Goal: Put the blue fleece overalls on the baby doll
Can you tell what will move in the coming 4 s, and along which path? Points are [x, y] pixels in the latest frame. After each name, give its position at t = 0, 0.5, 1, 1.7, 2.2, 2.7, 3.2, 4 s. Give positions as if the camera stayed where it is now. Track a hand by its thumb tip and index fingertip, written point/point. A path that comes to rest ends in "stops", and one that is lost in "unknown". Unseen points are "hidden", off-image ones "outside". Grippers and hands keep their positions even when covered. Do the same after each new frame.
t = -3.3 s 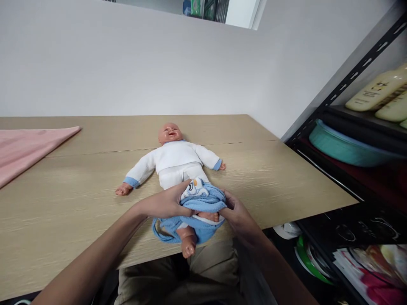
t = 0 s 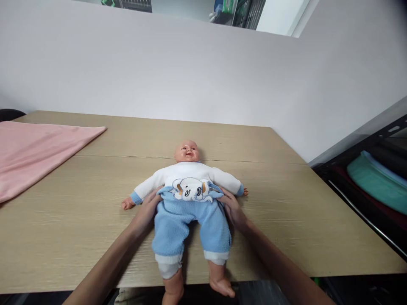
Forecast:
blue fleece overalls: [193, 213] [190, 201] [191, 198] [195, 195] [196, 196] [195, 196] [195, 197] [191, 193]
baby doll in white top: [191, 195] [189, 189] [191, 187] [195, 185] [196, 184] [195, 185] [195, 185] [199, 186]
right hand: [215, 195]/[209, 193] [208, 172]/[207, 176] [208, 174]/[204, 175] [216, 167]/[214, 175] [214, 170]/[212, 177] [215, 171]/[213, 174] [222, 173]/[223, 167] [162, 168]/[154, 165]

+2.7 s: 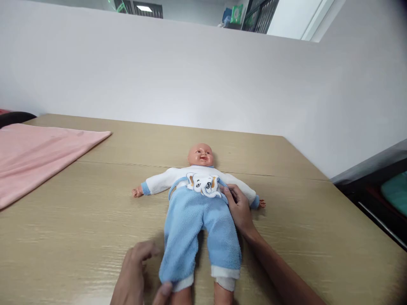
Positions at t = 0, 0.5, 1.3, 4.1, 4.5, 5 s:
left hand: [167, 275]/[159, 251] [174, 178]/[174, 183] [171, 180]/[174, 180] [181, 157]/[183, 157] [173, 184]/[177, 171] [189, 171]/[188, 165]
right hand: [225, 187]/[222, 189] [234, 191]/[234, 184] [165, 180]/[156, 176] [193, 171]/[196, 172] [212, 181]/[214, 181] [235, 193]/[234, 177]

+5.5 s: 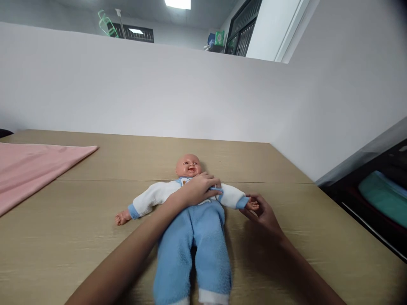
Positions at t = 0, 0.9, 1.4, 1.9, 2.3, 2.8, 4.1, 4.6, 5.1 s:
left hand: [223, 193]/[220, 191] [216, 181]/[216, 182] [211, 177]/[211, 173] [205, 180]/[212, 177] [204, 182]/[210, 182] [213, 185]/[211, 182] [179, 212]/[170, 213] [179, 213]/[171, 207] [170, 205]/[164, 207]
right hand: [241, 207]/[245, 198] [223, 186]/[221, 192] unknown

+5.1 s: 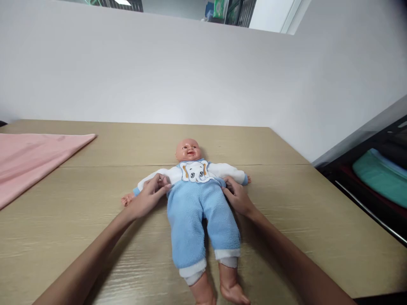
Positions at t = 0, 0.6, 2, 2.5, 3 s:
blue fleece overalls: [202, 211] [201, 211] [200, 214] [178, 213] [167, 212]
baby doll in white top: [198, 194] [198, 194] [200, 192] [180, 188] [169, 188]
left hand: [172, 185]/[167, 187] [166, 196]/[168, 196] [226, 153]/[221, 142] [165, 142]/[171, 140] [152, 155]/[155, 153]
right hand: [222, 188]/[221, 188] [230, 193]/[223, 186] [257, 179]/[254, 181] [216, 194]/[211, 188] [182, 180]/[182, 172]

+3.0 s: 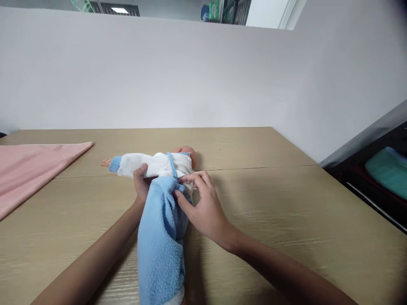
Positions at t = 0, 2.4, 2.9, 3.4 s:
blue fleece overalls: [163, 229] hidden [152, 216] [166, 229]
baby doll in white top: [167, 199] hidden [159, 193] [178, 207]
right hand: [178, 191]/[179, 183] [193, 175]/[196, 177] [189, 182]/[192, 169] [219, 172]/[205, 167]

